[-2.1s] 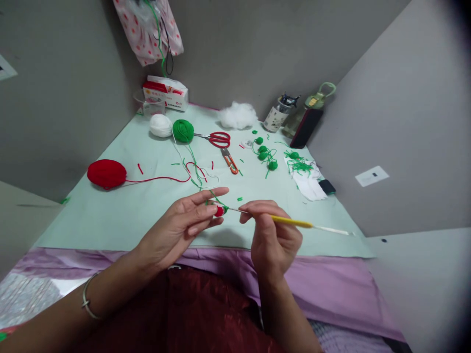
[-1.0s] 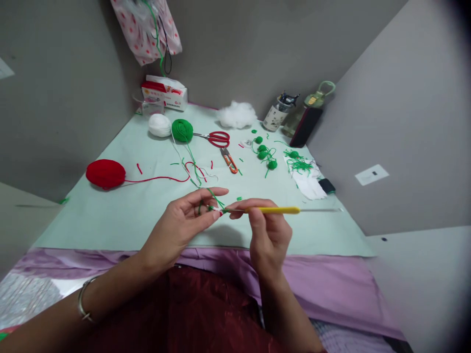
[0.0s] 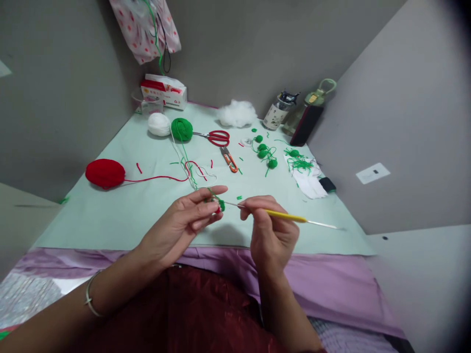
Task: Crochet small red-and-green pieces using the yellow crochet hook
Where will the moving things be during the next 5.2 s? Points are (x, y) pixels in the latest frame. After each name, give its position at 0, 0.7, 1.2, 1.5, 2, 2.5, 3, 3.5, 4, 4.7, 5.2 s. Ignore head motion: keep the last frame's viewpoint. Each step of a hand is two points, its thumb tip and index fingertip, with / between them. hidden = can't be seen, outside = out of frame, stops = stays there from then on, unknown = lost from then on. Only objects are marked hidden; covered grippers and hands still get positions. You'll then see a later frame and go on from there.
yellow crochet hook: (284, 217) (274, 233) (272, 215) (238, 250) (272, 208) (260, 246) (269, 217) (278, 211) (279, 204) (280, 229) (250, 244)
small red-and-green crochet piece: (220, 206) (221, 212) (223, 215) (218, 209) (224, 214) (220, 211) (223, 215) (220, 209) (227, 215) (218, 210) (219, 210)
left hand: (224, 203)/(227, 190) (227, 211)/(225, 192) (227, 210)/(228, 190) (225, 205)/(228, 192) (227, 210)/(231, 196) (226, 213)/(225, 192) (227, 213)/(228, 192) (223, 206)/(223, 188) (229, 211)/(231, 192) (223, 208)/(226, 191) (226, 206)/(229, 191)
right hand: (252, 208)/(241, 206) (242, 223)/(230, 214) (248, 209)/(235, 209) (227, 220)/(219, 210) (249, 205)/(239, 205) (233, 225)/(222, 217) (243, 210)/(232, 209) (249, 206)/(237, 207) (257, 203)/(245, 206) (247, 217)/(235, 211) (232, 219)/(225, 208)

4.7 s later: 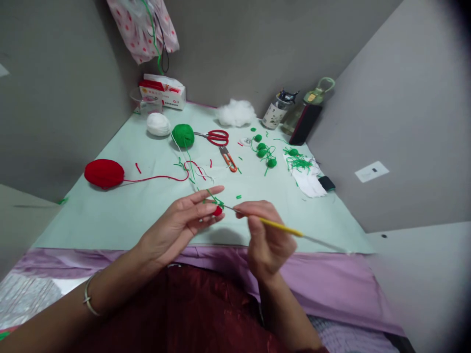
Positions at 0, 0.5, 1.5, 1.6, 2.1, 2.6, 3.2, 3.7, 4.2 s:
yellow crochet hook: (280, 227) (249, 242) (268, 239) (260, 251) (269, 236) (277, 207) (281, 209) (268, 249) (257, 242)
left hand: (223, 206)/(225, 190) (225, 204)/(229, 189) (222, 210)/(222, 188) (222, 209)/(219, 182) (222, 209)/(218, 181) (222, 204)/(220, 184) (222, 206)/(222, 186) (219, 204)/(219, 187) (230, 210)/(227, 183)
right hand: (246, 215)/(235, 209) (232, 217)/(224, 207) (238, 224)/(226, 217) (236, 227)/(224, 221) (236, 220)/(224, 215) (252, 203)/(240, 202) (254, 206)/(241, 207) (233, 226)/(223, 220) (231, 218)/(223, 210)

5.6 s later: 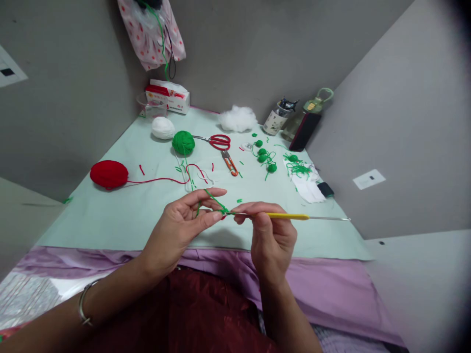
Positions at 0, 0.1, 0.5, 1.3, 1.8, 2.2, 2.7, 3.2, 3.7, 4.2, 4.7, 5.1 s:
yellow crochet hook: (286, 216) (285, 216) (266, 251) (273, 237) (275, 222) (277, 204) (244, 251) (255, 239) (275, 219) (269, 215) (272, 214) (279, 207)
left hand: (224, 210)/(224, 193) (225, 210)/(225, 193) (221, 210)/(217, 192) (224, 202)/(224, 183) (232, 212)/(227, 180) (233, 218)/(235, 194) (232, 210)/(227, 185) (235, 209)/(235, 192) (231, 214)/(230, 187) (233, 214)/(232, 187) (231, 205)/(226, 178) (233, 210)/(230, 178)
right hand: (259, 212)/(247, 212) (257, 212)/(246, 212) (237, 228)/(225, 222) (239, 221)/(229, 213) (243, 213)/(234, 215) (260, 203)/(250, 212) (231, 217)/(223, 212) (230, 216)/(224, 208) (244, 212)/(235, 213) (242, 206)/(234, 207) (244, 206)/(233, 205) (251, 202)/(243, 205)

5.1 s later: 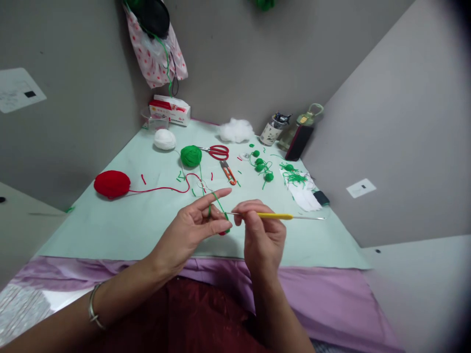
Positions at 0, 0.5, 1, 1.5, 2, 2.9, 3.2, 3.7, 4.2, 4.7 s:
yellow crochet hook: (274, 216) (273, 229) (267, 211) (277, 229) (257, 257) (265, 224) (267, 226) (267, 226) (262, 222) (264, 243)
small red-and-green crochet piece: (224, 229) (220, 228) (222, 236) (217, 219) (221, 221) (227, 214) (226, 214) (226, 216) (228, 225) (226, 226)
left hand: (231, 218)/(228, 188) (229, 211)/(231, 199) (233, 225)/(237, 204) (223, 204)/(223, 193) (227, 210)/(222, 194) (224, 210)/(221, 190) (220, 203)/(219, 188) (225, 212)/(224, 194) (230, 225)/(225, 192) (228, 221)/(223, 193)
right hand: (248, 211)/(241, 213) (244, 216)/(236, 212) (242, 205)/(234, 204) (250, 220)/(242, 223) (233, 233)/(224, 228) (242, 216)/(242, 215) (241, 218)/(240, 217) (244, 219)/(242, 218) (241, 220)/(237, 221) (232, 228)/(227, 224)

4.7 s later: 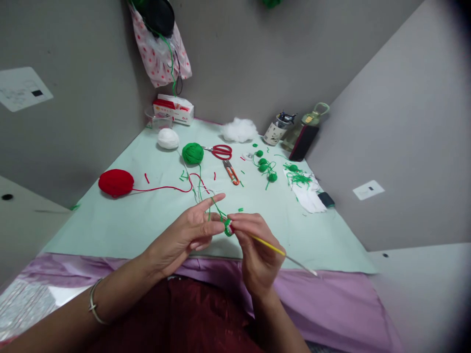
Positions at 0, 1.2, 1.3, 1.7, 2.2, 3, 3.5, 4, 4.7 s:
yellow crochet hook: (269, 245) (279, 223) (279, 220) (272, 231) (224, 246) (72, 262) (85, 264) (234, 232) (257, 226)
small red-and-green crochet piece: (229, 227) (223, 230) (223, 231) (233, 228) (198, 225) (114, 209) (126, 211) (208, 216) (229, 220)
orange thread snips: (231, 173) (231, 173) (231, 173) (231, 173) (231, 173) (221, 172) (188, 201) (237, 186) (237, 186)
left hand: (231, 222)/(226, 194) (228, 230)/(234, 229) (223, 231)/(227, 230) (232, 227)/(229, 226) (206, 210)/(201, 221) (102, 191)/(100, 199) (113, 193)/(111, 202) (216, 203)/(215, 202) (233, 216)/(223, 207)
right hand: (235, 229)/(230, 225) (259, 220)/(252, 225) (262, 219)/(255, 223) (245, 220)/(239, 221) (234, 198)/(226, 190) (231, 182)/(220, 172) (192, 204)/(194, 199) (214, 221)/(204, 200) (226, 223)/(226, 217)

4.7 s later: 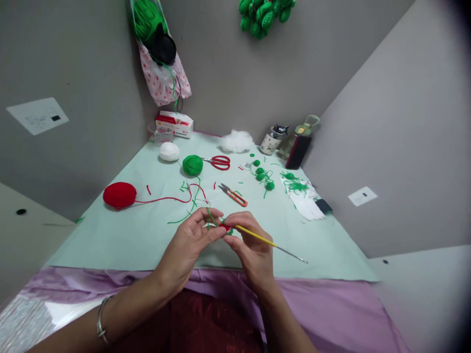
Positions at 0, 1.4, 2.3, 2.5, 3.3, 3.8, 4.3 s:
yellow crochet hook: (254, 234) (272, 254) (269, 247) (267, 246) (262, 263) (260, 266) (267, 258)
small red-and-green crochet piece: (227, 228) (234, 250) (234, 246) (231, 240) (227, 237) (229, 234) (232, 236)
left hand: (231, 225)/(221, 216) (233, 246)/(225, 245) (234, 240)/(230, 241) (227, 233)/(223, 235) (221, 226)/(218, 231) (229, 229)/(225, 231) (230, 229)/(223, 233)
right hand: (225, 232)/(224, 226) (233, 255)/(246, 252) (236, 248)/(246, 244) (233, 244)/(245, 242) (232, 242)/(234, 248) (233, 242)/(232, 246) (234, 240)/(242, 246)

